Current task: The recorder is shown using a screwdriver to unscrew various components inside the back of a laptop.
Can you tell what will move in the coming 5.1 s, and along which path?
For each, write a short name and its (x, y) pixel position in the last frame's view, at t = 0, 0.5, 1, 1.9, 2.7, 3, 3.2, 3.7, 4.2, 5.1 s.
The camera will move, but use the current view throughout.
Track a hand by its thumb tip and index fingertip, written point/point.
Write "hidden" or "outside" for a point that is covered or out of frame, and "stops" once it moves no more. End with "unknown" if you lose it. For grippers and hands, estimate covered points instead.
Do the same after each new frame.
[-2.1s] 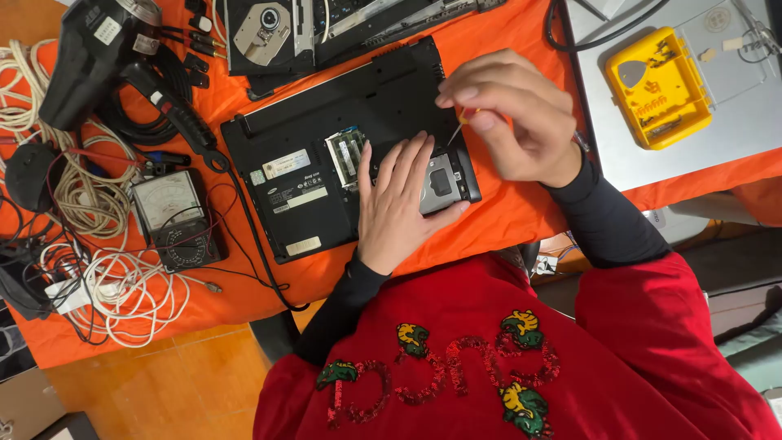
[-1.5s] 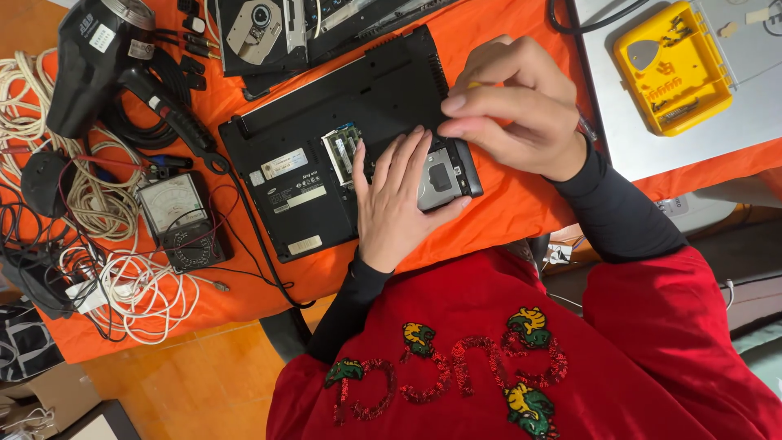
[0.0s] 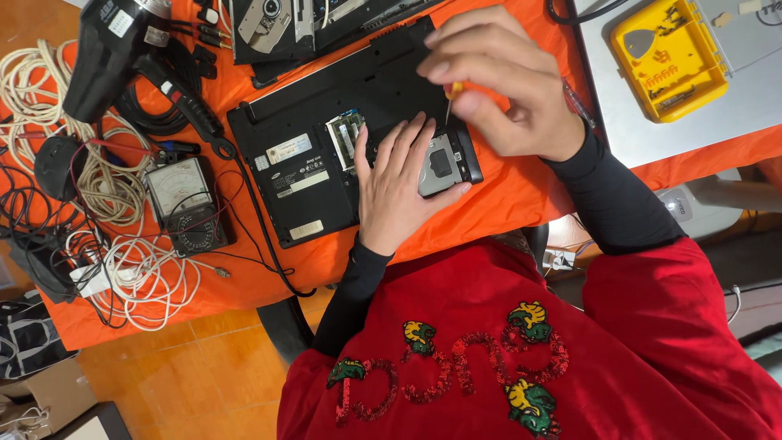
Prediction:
yellow and red screwdriver: (452, 98) (474, 75) outside outside outside outside outside outside outside (631, 103)
left hand: (467, 184)/(429, 120) (496, 248)/(490, 200) (482, 247)/(487, 202) (469, 217)/(481, 192) (454, 219)/(463, 212) (453, 220)/(469, 210) (459, 213)/(471, 206) (471, 223)/(480, 203) (485, 241)/(463, 197) (483, 233)/(463, 189)
right hand: (444, 110)/(444, 85) (488, 61)/(490, 22) outside outside outside outside outside outside outside (724, 72)/(736, 48)

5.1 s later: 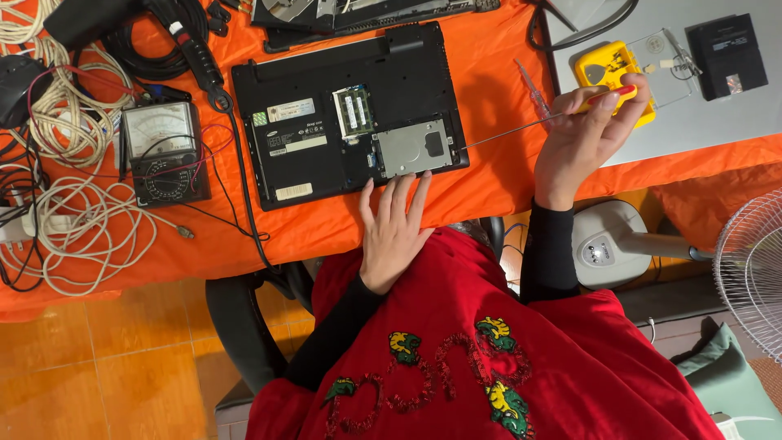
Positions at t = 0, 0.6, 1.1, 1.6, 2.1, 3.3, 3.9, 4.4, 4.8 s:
yellow and red screwdriver: (556, 116) (553, 115) (554, 116) (553, 116) (556, 112) (490, 116) (500, 107) stops
left hand: (434, 226)/(424, 175) (434, 225)/(426, 175) (433, 225)/(426, 174) (433, 223)/(425, 172) (433, 222)/(426, 170) (434, 209)/(425, 158) stops
right hand: (614, 96)/(620, 84) (607, 91)/(611, 82) (609, 92)/(616, 82) (608, 93)/(613, 82) (604, 93)/(611, 83) (491, 105)/(506, 84) (499, 94)/(516, 74) (507, 91)/(522, 64) (509, 90)/(517, 61)

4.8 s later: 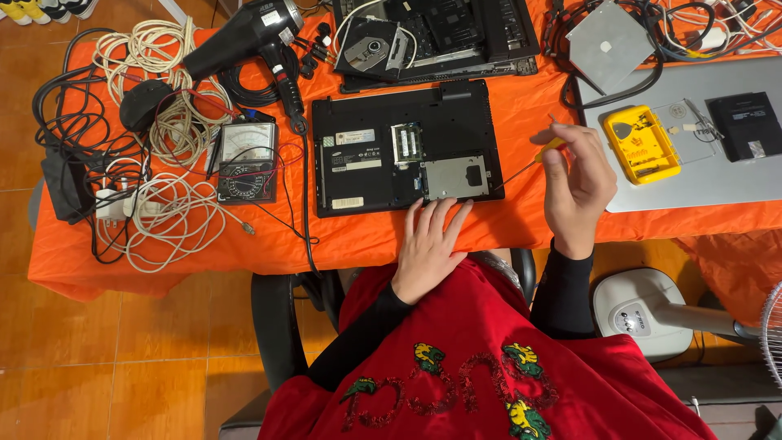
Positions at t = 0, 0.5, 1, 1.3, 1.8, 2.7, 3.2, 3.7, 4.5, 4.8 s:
yellow and red screwdriver: (535, 160) (533, 159) (535, 160) (536, 153) (539, 152) (540, 148) (546, 158) (540, 156) (550, 147) (553, 145)
left hand: (466, 252)/(466, 202) (464, 250)/(464, 199) (465, 248)/(466, 197) (465, 248)/(464, 196) (465, 246)/(466, 196) (468, 244)/(468, 193) (469, 248)/(472, 197) (471, 244)/(470, 192) stops
right hand: (544, 149)/(552, 128) (538, 144)/(551, 129) (540, 143)/(552, 131) (544, 144)/(552, 123) (551, 140)/(560, 124) (551, 144)/(556, 124) (553, 153)/(563, 134) (543, 146)/(560, 135) (562, 138)/(566, 121) (566, 137)/(571, 112)

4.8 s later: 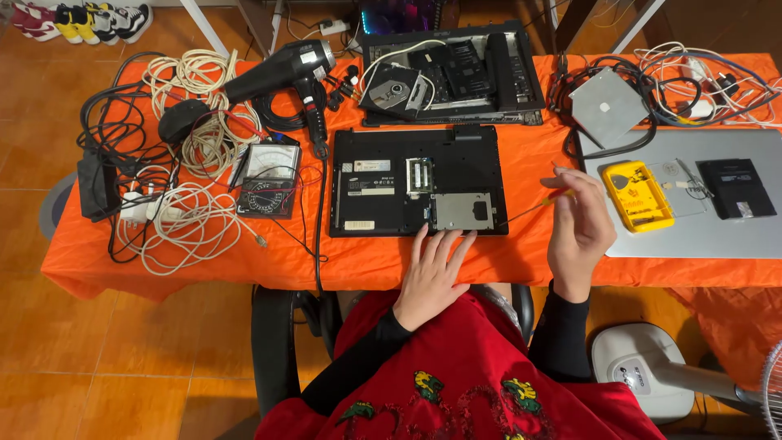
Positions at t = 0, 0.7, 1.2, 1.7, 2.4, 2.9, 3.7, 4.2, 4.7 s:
yellow and red screwdriver: (546, 202) (542, 200) (543, 201) (542, 202) (539, 209) (539, 212) (547, 223) (548, 221) (548, 214)
left hand: (469, 286)/(471, 234) (469, 285)/(472, 233) (469, 286)/(473, 234) (470, 287)/(472, 235) (470, 288)/(472, 237) (468, 292)/(470, 241) (473, 301)/(481, 252) (473, 303)/(483, 254) (478, 304)/(488, 253)
right hand: (558, 197)/(562, 176) (552, 194)/(556, 180) (549, 195)/(553, 178) (553, 195)/(557, 178) (539, 197)/(552, 183) (545, 200)/(555, 188) (548, 212)/(567, 199) (545, 210)/(560, 200) (536, 210)/(551, 197)

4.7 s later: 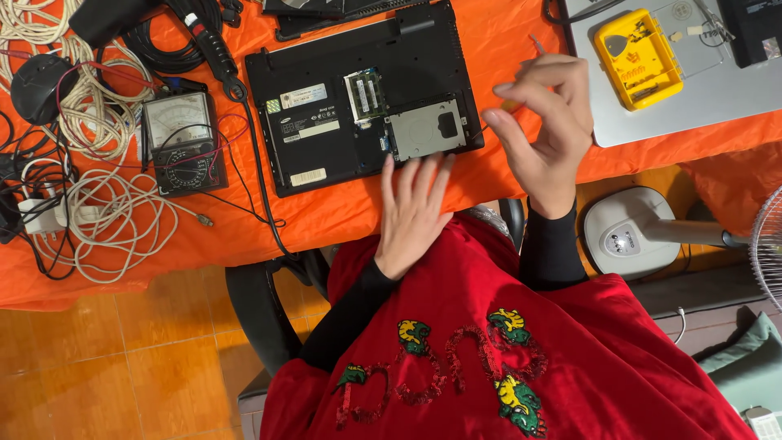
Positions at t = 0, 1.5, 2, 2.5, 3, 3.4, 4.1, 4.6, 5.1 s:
yellow and red screwdriver: (503, 110) (502, 130) (492, 127) (478, 122) (485, 115) (505, 98) (488, 85) stops
left hand: (450, 213)/(448, 157) (449, 179)/(445, 177) (453, 183)/(443, 175) (450, 185)/(447, 170) (450, 189)/(450, 167) (451, 189)/(456, 162) (451, 188)/(452, 157) (445, 183)/(448, 153) (446, 180)/(447, 152)
right hand: (487, 106)/(503, 85) (503, 149)/(526, 141) (501, 152)/(520, 134) (496, 140)/(504, 119) (499, 124)/(508, 114) (500, 97)/(517, 84) (488, 72)/(493, 62) (498, 66)/(485, 50) (503, 69)/(499, 50)

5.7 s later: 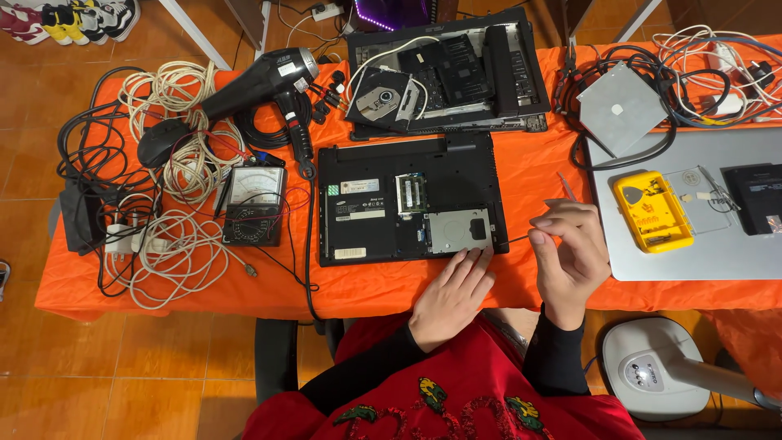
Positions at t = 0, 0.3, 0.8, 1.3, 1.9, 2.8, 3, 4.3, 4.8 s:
yellow and red screwdriver: (530, 235) (534, 232) (539, 230) stops
right hand: (529, 226)/(539, 221) (543, 228)/(544, 214) (550, 227)/(552, 214) (545, 227)/(553, 217) (554, 223)/(566, 207) (568, 221)/(576, 200) (555, 219)/(569, 213) (546, 219)/(557, 212) (551, 221)/(558, 207)

